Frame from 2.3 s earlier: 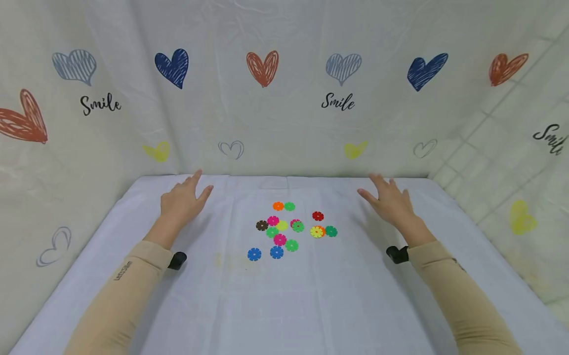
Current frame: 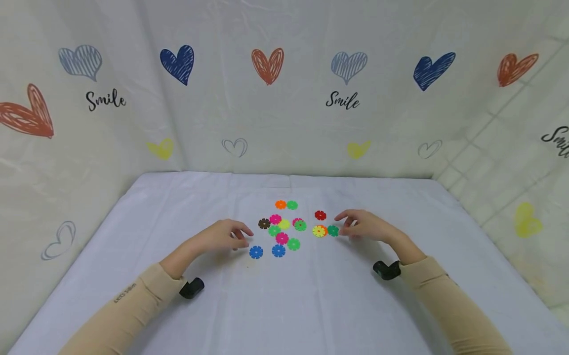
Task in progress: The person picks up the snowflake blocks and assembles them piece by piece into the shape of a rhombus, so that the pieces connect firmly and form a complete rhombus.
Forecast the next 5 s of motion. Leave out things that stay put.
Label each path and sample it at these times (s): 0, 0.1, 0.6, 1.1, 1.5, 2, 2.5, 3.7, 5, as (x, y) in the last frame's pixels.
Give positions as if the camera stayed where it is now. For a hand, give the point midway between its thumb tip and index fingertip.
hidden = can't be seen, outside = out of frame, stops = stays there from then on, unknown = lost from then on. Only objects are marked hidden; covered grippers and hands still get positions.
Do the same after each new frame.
blue snowflake block: (256, 252) (256, 252) (256, 252) (256, 253) (257, 253) (258, 253) (253, 245) (261, 222) (274, 223)
dark green snowflake block: (333, 231) (333, 231) (333, 231) (333, 231) (333, 230) (334, 228) (336, 230) (332, 211) (297, 222)
left hand: (257, 242) (258, 245) (262, 252) (262, 255) (262, 255) (263, 253) (261, 244) (267, 219) (281, 222)
right hand: (345, 228) (345, 229) (342, 230) (341, 229) (339, 228) (341, 230) (342, 230) (341, 209) (307, 219)

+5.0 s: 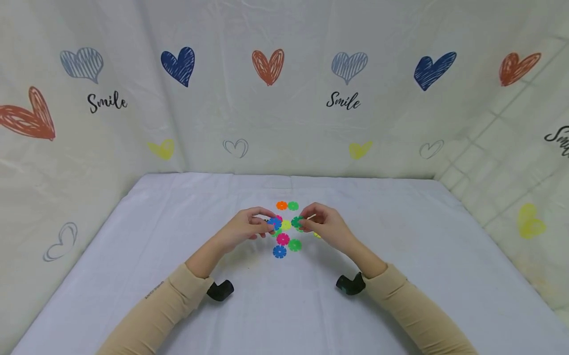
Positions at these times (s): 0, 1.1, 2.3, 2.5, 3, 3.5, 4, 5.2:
dark green snowflake block: (297, 223) (289, 225) (289, 224) (290, 226) (290, 226) (289, 223) (288, 223) (280, 219)

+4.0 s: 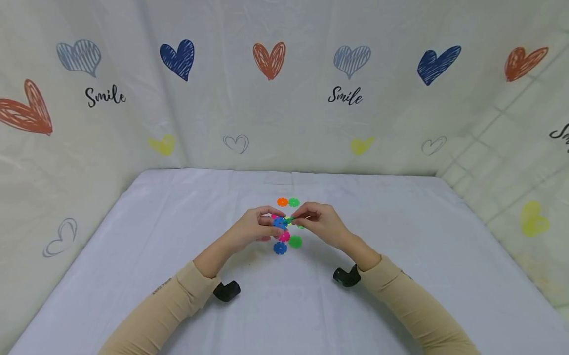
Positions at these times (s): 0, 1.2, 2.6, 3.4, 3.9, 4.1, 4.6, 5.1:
blue snowflake block: (279, 223) (273, 220) (269, 222) (269, 217) (269, 217) (271, 217) (275, 221) (275, 222)
dark green snowflake block: (289, 220) (281, 215) (278, 219) (278, 214) (279, 212) (281, 213) (284, 216) (284, 217)
yellow snowflake block: hidden (320, 229) (318, 228) (319, 226) (308, 214) (305, 209) (298, 213) (296, 215)
left hand: (292, 224) (286, 219) (276, 221) (276, 215) (277, 214) (278, 216) (281, 219) (282, 221)
right hand: (301, 221) (316, 216) (326, 230) (327, 226) (316, 212) (313, 208) (306, 209) (304, 211)

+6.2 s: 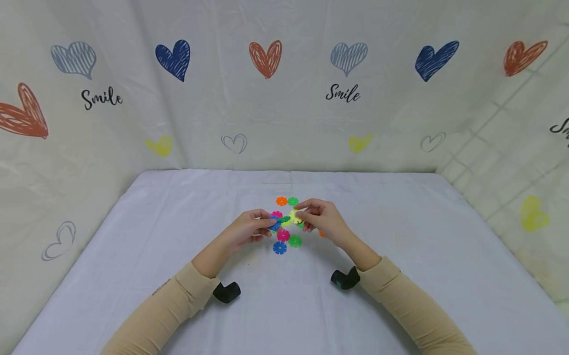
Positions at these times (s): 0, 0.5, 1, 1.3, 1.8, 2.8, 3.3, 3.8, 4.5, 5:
right hand: (303, 213) (303, 212) (304, 211) (304, 210) (307, 211) (333, 226) (333, 232) (334, 232) (335, 230) (333, 219)

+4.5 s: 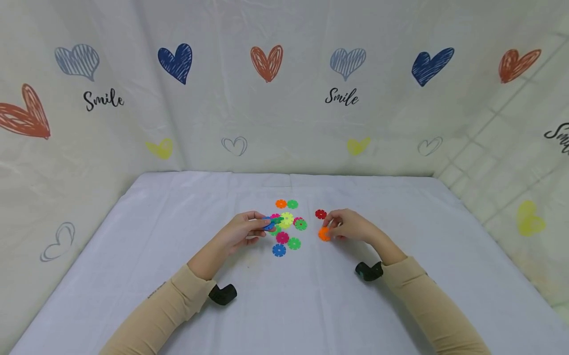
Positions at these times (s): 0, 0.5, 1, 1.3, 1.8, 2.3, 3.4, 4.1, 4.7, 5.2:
orange snowflake block: (325, 234) (322, 224) (313, 218) (308, 218) (303, 221) stops
right hand: (334, 232) (332, 222) (325, 217) (321, 218) (317, 222) stops

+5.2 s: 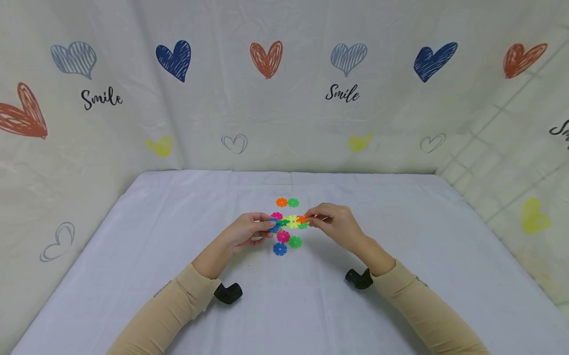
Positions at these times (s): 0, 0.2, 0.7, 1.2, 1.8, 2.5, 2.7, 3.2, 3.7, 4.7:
dark green snowflake block: (284, 223) (283, 221) (277, 220) (274, 219) (274, 216) (275, 216) (274, 217) (274, 213) (278, 216) (276, 227)
yellow snowflake block: (293, 222) (291, 220) (287, 219) (283, 217) (283, 212) (283, 212) (282, 212) (281, 205) (284, 208) (285, 220)
orange snowflake block: (303, 219) (302, 218) (297, 217) (293, 214) (293, 210) (293, 210) (290, 208) (287, 199) (289, 201) (292, 212)
red snowflake block: hidden hidden (321, 211) (321, 211) (321, 213) (320, 212) (320, 212) (320, 214) (313, 204) (303, 206)
right hand: (315, 221) (315, 220) (323, 214) (331, 213) (332, 213) (331, 213) (331, 214) (331, 215) (325, 204) (313, 201)

